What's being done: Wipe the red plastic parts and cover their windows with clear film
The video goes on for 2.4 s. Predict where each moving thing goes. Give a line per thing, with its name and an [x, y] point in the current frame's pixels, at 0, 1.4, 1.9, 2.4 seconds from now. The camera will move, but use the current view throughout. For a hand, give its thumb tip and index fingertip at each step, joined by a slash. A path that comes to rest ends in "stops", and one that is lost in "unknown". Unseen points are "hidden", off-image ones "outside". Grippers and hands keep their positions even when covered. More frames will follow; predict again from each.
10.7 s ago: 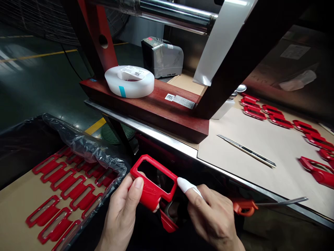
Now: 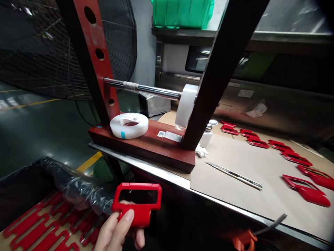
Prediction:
red plastic part with window: hidden [154, 188] [166, 184] [167, 192]
white wiping cloth: [201, 151] [170, 213] [167, 243] outside

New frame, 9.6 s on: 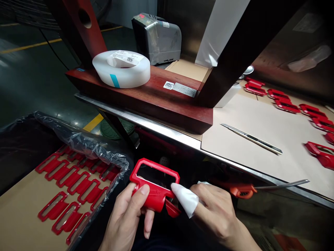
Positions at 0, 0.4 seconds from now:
white wiping cloth: [185, 199] [194, 201]
right hand: [189, 201]/[175, 183] [196, 199]/[182, 187]

